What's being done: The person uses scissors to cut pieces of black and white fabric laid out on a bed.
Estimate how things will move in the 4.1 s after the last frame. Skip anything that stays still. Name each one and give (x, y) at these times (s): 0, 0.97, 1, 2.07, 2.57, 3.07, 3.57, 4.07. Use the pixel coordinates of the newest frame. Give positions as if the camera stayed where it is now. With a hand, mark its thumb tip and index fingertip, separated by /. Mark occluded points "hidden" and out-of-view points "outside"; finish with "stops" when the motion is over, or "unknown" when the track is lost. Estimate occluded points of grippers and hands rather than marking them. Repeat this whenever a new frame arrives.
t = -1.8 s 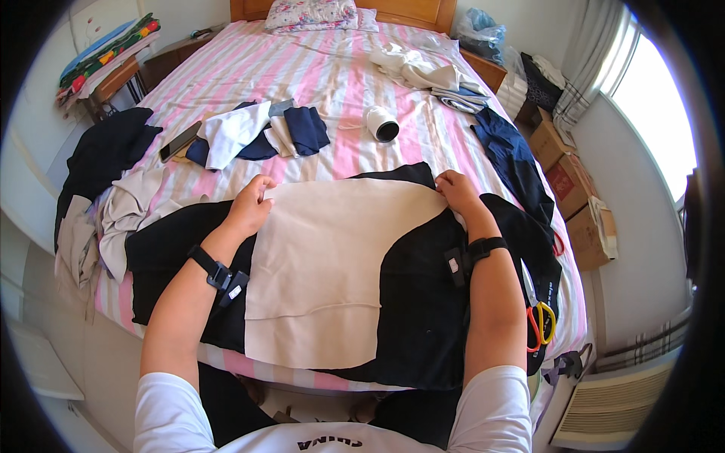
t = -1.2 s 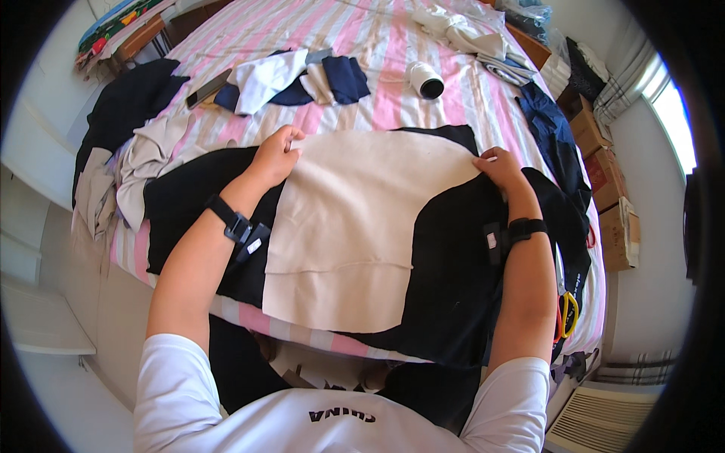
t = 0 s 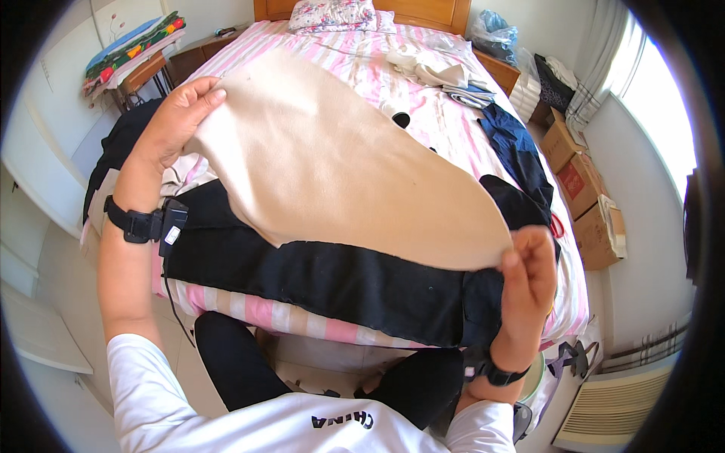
cream fabric pattern piece: (346, 170) (344, 235) (344, 235) (357, 216) (357, 221) (356, 237) (370, 238) (363, 244)
left hand: (227, 94)/(239, 95) (340, 172)/(341, 171) (340, 171)/(342, 170) (290, 234)/(277, 242) (260, 217)/(254, 219) (243, 203)/(253, 189) (264, 202)/(263, 214) (275, 210)/(269, 219)
right hand: (508, 253)/(513, 249) (373, 190)/(382, 183) (373, 189)/(382, 183) (420, 278)/(434, 271) (431, 294)/(441, 286) (471, 281)/(472, 263) (485, 160)/(474, 144) (424, 178)/(426, 169)

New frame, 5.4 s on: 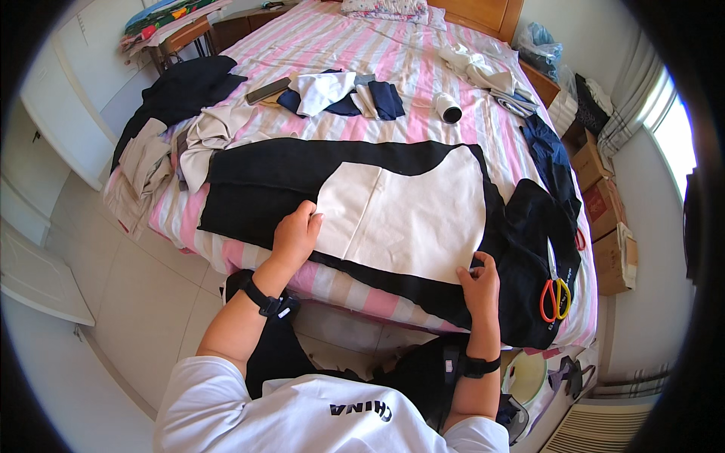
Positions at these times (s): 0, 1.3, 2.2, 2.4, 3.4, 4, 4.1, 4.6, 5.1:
left hand: (321, 215)/(315, 216) (297, 237)/(295, 230) (366, 214)/(371, 201) (369, 219)/(377, 191) (365, 223)/(361, 191) (355, 217)/(352, 187) (345, 214)/(341, 185) (274, 169)/(261, 156) (237, 143)/(239, 133)
right hand: (462, 269)/(476, 255) (403, 239)/(410, 219) (396, 230)/(405, 205) (445, 203)/(456, 184) unknown

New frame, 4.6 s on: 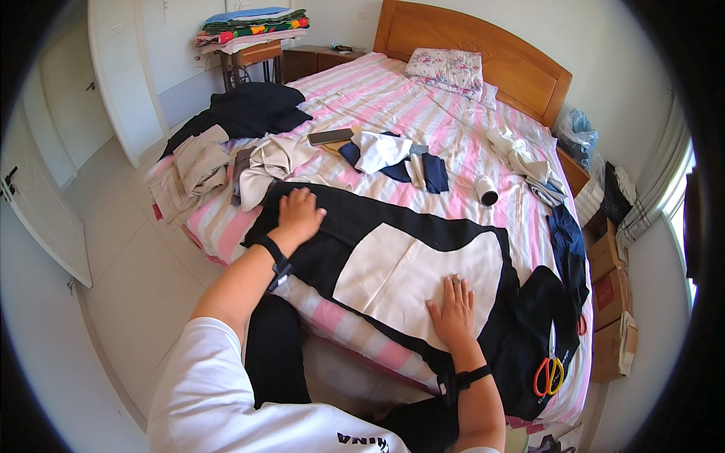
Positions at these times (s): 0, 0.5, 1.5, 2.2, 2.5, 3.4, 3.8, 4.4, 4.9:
long black fabric piece: (328, 240) (330, 236) (345, 243) (345, 243) (345, 243) (345, 243) (345, 243) (345, 243) (332, 238)
left hand: (323, 213)/(314, 198) (296, 179)/(300, 170) (392, 301)/(406, 274) (346, 304)/(357, 274) (295, 263)/(313, 247) (278, 252)/(294, 233) (367, 276)/(381, 252) (344, 227)/(347, 212) (305, 189)/(292, 181)
right hand: (431, 302)/(452, 279) (431, 303)/(451, 280) (430, 305)/(450, 282) (437, 363)/(466, 333) (447, 388)/(483, 357) (458, 362)/(471, 345) (423, 324)/(447, 299) unknown

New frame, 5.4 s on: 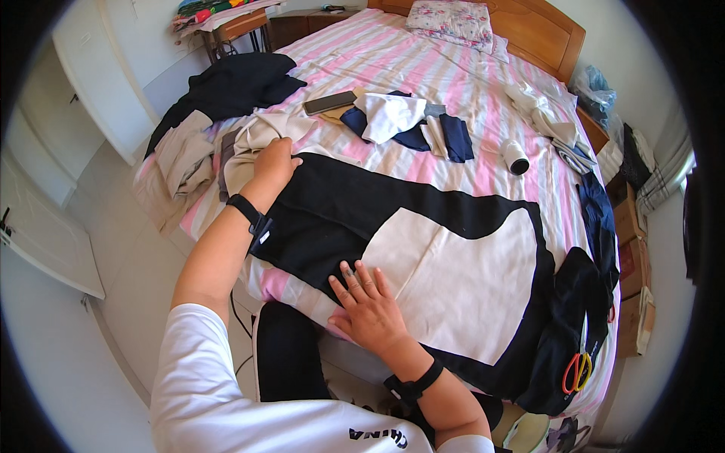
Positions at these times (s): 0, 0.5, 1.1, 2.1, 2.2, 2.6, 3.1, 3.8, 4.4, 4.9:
scissors with orange and yellow handles: (581, 358) (581, 358) (581, 358) (574, 355) (575, 362) (499, 420) (453, 442) (466, 417) stops
left hand: (298, 161)/(288, 151) (297, 152)/(292, 146) (393, 260)/(400, 228) (459, 374)/(490, 349) (459, 375)/(491, 351) (462, 377)/(484, 366) (471, 382)/(478, 377) stops
right hand: (331, 319)/(334, 278) (330, 322)/(333, 281) (419, 300)/(444, 271) (566, 372)/(576, 370) (564, 376)/(571, 375) (498, 434)/(479, 420) (459, 448)/(428, 444) (472, 425)/(435, 424) (459, 423)/(437, 430) (475, 421)/(436, 422)

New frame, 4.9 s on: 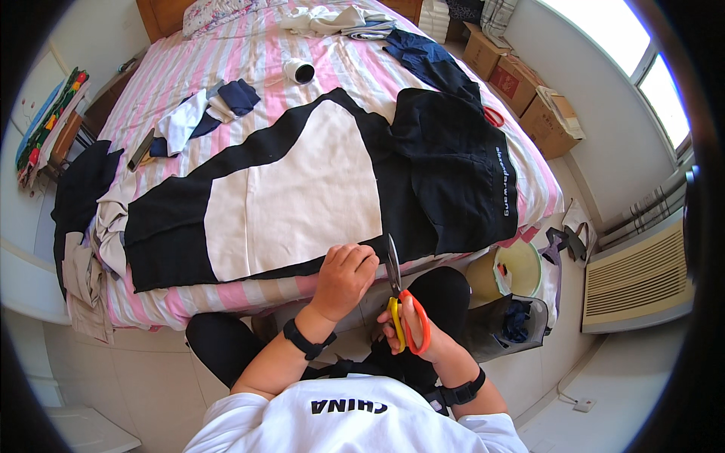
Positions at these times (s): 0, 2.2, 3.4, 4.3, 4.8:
scissors with orange and yellow handles: (400, 296) (391, 256) (393, 227) (393, 228) (394, 214)
right hand: (408, 297)/(382, 322) (392, 254)/(374, 283) (397, 220)/(380, 260) (391, 225)/(381, 262) (397, 208)/(378, 250)

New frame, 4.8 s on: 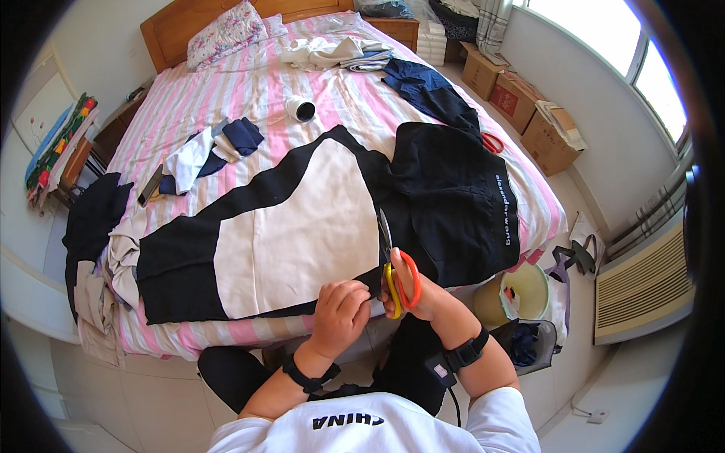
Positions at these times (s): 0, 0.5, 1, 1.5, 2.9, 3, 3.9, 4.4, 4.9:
cream fabric pattern piece: (302, 240) (302, 240) (302, 240) (299, 235) (300, 236) (300, 235) (301, 235) (302, 237) (303, 192)
scissors with orange and yellow handles: (392, 257) (389, 247) (392, 247) (395, 251) (384, 229) (384, 229) (383, 220) (382, 227) (399, 236)
left hand: (363, 299)/(366, 296) (364, 301)/(366, 298) (360, 299)/(361, 294) (342, 286)/(336, 282) (354, 301)/(351, 296) unknown
right hand: (397, 248)/(381, 288) (391, 235)/(381, 273) (390, 241)/(388, 276) (399, 240)/(384, 286) (382, 219)/(379, 258) (382, 220)/(380, 259) (380, 208)/(377, 249) (379, 223)/(378, 259) (397, 226)/(395, 265)

